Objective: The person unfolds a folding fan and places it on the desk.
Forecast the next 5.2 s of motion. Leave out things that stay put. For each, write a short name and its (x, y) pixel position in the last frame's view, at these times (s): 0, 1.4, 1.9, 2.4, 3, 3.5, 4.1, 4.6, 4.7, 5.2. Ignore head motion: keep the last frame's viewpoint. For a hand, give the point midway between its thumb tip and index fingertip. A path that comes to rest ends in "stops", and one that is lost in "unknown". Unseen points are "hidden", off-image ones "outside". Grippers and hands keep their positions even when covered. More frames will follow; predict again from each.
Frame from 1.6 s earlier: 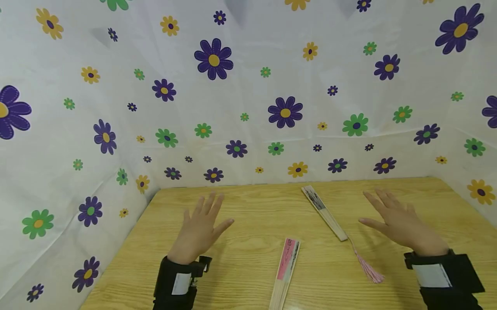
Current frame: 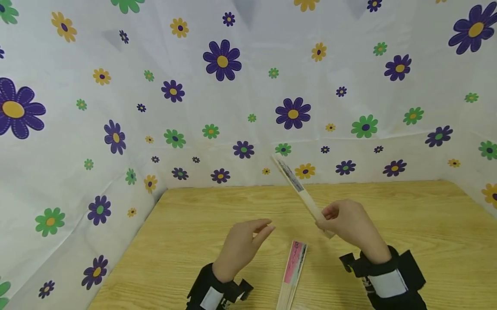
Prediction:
white floral folding fan with pink tassel: (304, 195) (294, 226) (293, 223) (291, 221) (296, 214) (299, 213) (299, 210) stops
left hand: (265, 221) (284, 234) (283, 236) (282, 236) (280, 233) (278, 231) (276, 230) stops
right hand: (306, 219) (288, 233) (293, 230) (297, 226) (302, 224) (305, 224) (309, 224) (312, 223) stops

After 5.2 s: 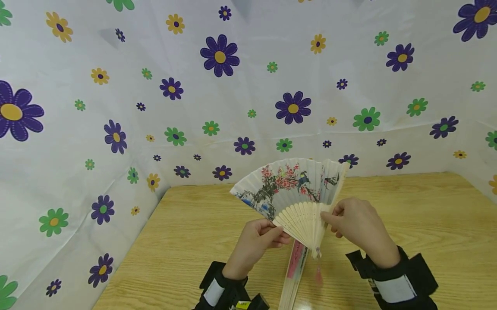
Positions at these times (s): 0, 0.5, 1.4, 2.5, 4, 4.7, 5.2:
white floral folding fan with pink tassel: (301, 202) (299, 198) (297, 191) (309, 218) (386, 184) (418, 217) (418, 217)
left hand: (274, 224) (274, 223) (270, 219) (275, 241) (345, 203) (367, 223) (250, 194)
right hand: (315, 218) (317, 217) (316, 209) (326, 234) (408, 206) unknown

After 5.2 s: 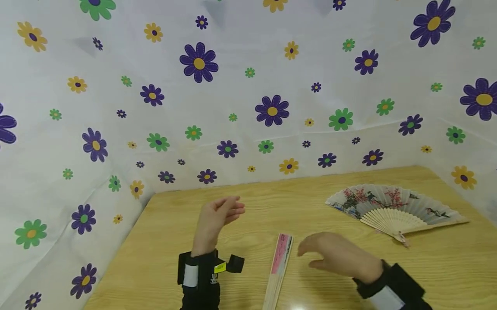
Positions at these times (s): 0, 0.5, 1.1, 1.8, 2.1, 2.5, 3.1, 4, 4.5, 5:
pink blossom folding fan: (276, 274) (249, 282) (241, 244) (264, 219) (273, 227) (271, 229) (272, 227) (273, 219) (271, 214) (269, 209)
left hand: (233, 195) (212, 202) (268, 238) (278, 229) (284, 236) (281, 236) (277, 238) (271, 233) (266, 229) (261, 226)
right hand: (294, 251) (263, 274) (279, 242) (287, 202) (283, 227) (283, 231) (288, 229) (295, 224) (297, 220) (300, 216)

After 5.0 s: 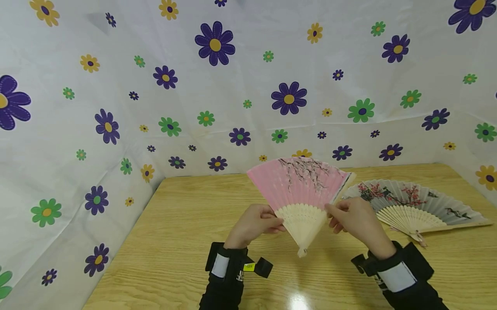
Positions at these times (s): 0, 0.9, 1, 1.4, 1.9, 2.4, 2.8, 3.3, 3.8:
pink blossom folding fan: (301, 203) (300, 195) (299, 193) (298, 188) (295, 182) (293, 176) (291, 171) (288, 169) hidden
left hand: (273, 218) (270, 211) (268, 210) (266, 206) (262, 203) (257, 199) (255, 196) (251, 195) unknown
right hand: (314, 210) (318, 205) (319, 204) (321, 201) (323, 197) (324, 194) stops

